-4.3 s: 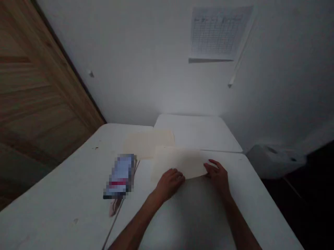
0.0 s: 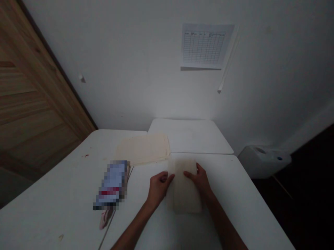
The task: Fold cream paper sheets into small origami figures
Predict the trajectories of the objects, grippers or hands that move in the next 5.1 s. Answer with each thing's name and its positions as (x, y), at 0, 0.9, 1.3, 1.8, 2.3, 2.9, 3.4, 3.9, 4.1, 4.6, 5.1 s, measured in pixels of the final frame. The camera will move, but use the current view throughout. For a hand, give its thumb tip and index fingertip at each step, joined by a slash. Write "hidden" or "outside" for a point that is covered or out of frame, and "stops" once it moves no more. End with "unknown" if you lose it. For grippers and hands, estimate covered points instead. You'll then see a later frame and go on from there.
cream paper sheet: (185, 185) (184, 187) (185, 187) (186, 186) (186, 186) (187, 187) (186, 188) (186, 191) stops
left hand: (175, 175)/(173, 180) (177, 179)/(176, 186) (176, 178)/(174, 186) (177, 180)/(173, 188) (177, 180)/(173, 188) (177, 179)/(174, 188) (173, 173)/(172, 179) stops

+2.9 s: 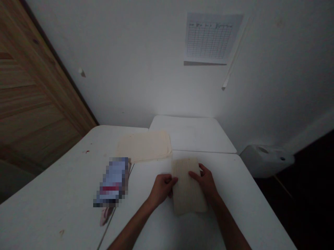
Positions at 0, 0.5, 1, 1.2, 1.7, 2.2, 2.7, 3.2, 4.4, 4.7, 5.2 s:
cream paper sheet: (188, 185) (188, 187) (187, 190) (187, 190) (187, 190) (187, 191) (189, 200) (188, 202) (186, 200) (188, 200) (187, 195)
left hand: (179, 178)/(175, 187) (174, 172)/(173, 177) (172, 170)/(171, 176) (172, 171)/(171, 177) (171, 171)/(171, 177) (172, 171)/(172, 177) (175, 175)/(174, 181) (174, 175)/(173, 181) (173, 172)/(172, 179) (173, 173)/(172, 180) (176, 176)/(173, 183)
right hand: (190, 172)/(192, 165) (189, 174)/(191, 166) (187, 175)/(190, 167) (187, 176)/(190, 167) (188, 176)/(190, 167) (188, 176)/(190, 167) (195, 168)/(193, 170) (196, 168)/(193, 170) (195, 168)/(192, 171) (195, 167)/(193, 169) (197, 166)/(195, 167)

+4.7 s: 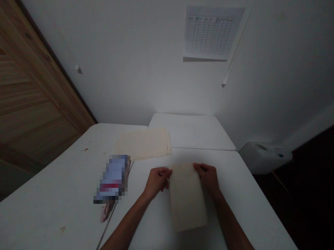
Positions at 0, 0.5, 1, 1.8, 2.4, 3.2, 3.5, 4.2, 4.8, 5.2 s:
cream paper sheet: (187, 196) (186, 191) (184, 188) (183, 180) (181, 176) (182, 170) (182, 169) (182, 165) (180, 162) (178, 161)

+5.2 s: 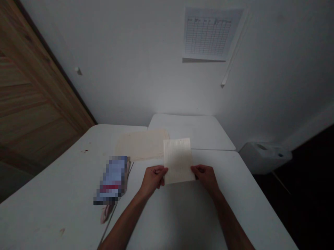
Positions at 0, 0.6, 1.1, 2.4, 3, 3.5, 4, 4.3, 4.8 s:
cream paper sheet: (178, 161) (176, 159) (175, 159) (180, 176) stops
left hand: (168, 168)/(167, 175) (167, 167)/(166, 173) (166, 166)/(165, 171) (167, 180)/(167, 180) (191, 223)/(195, 198) (194, 228)/(196, 199) stops
right hand: (191, 167)/(190, 170) (191, 169)/(190, 172) (190, 171)/(191, 173) (194, 191)/(191, 171) (196, 195)/(191, 171) (197, 184)/(192, 172) (199, 181)/(193, 174) (204, 190)/(194, 187) (205, 195)/(193, 192)

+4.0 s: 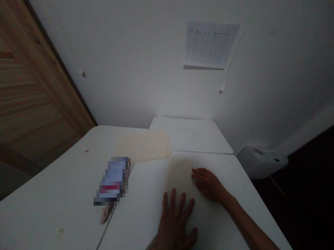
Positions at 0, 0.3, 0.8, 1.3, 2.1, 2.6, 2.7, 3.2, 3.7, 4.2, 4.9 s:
cream paper sheet: (179, 180) (179, 179) (181, 179) (180, 180) (181, 179) (181, 179) (181, 179) (179, 180) (182, 188) (182, 187) (181, 184)
left hand: (191, 230)/(194, 202) (192, 229)/(194, 201) (193, 231)/(195, 202) (194, 232)/(195, 202) (192, 233)/(194, 202) (192, 232)/(194, 202) (192, 232)/(194, 203) (192, 238)/(192, 207) (186, 179)/(189, 168) (185, 178)/(191, 168) (179, 180)/(179, 164)
right hand: (198, 184)/(192, 177) (203, 192)/(193, 189) (204, 197)/(192, 194) (203, 185)/(192, 180) (199, 171)/(192, 166) (198, 167)/(192, 161) (197, 166)/(192, 161) (192, 171)/(191, 162) (191, 175)/(190, 163) (190, 179)/(189, 164) (193, 194)/(190, 163)

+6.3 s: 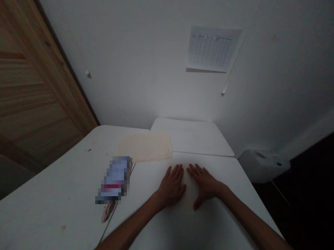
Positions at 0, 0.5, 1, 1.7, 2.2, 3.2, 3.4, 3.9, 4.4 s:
cream paper sheet: (186, 185) (181, 185) (179, 186) (180, 185) (180, 177) (180, 175) (180, 179) (182, 166) (182, 171)
left hand: (187, 186)/(185, 170) (173, 183)/(171, 168) (171, 174)/(171, 165) (170, 176)/(172, 164) (171, 171)/(170, 166) (169, 170)/(168, 170) (167, 167)/(169, 167) (172, 170)/(170, 174) (173, 174)/(170, 179)
right hand: (196, 208)/(188, 169) (196, 209)/(188, 169) (197, 208)/(187, 170) (187, 172)/(188, 162) (194, 166)/(197, 159) (192, 173)/(191, 172) (192, 173)/(192, 170) (194, 167)/(194, 166) (197, 167)/(198, 164)

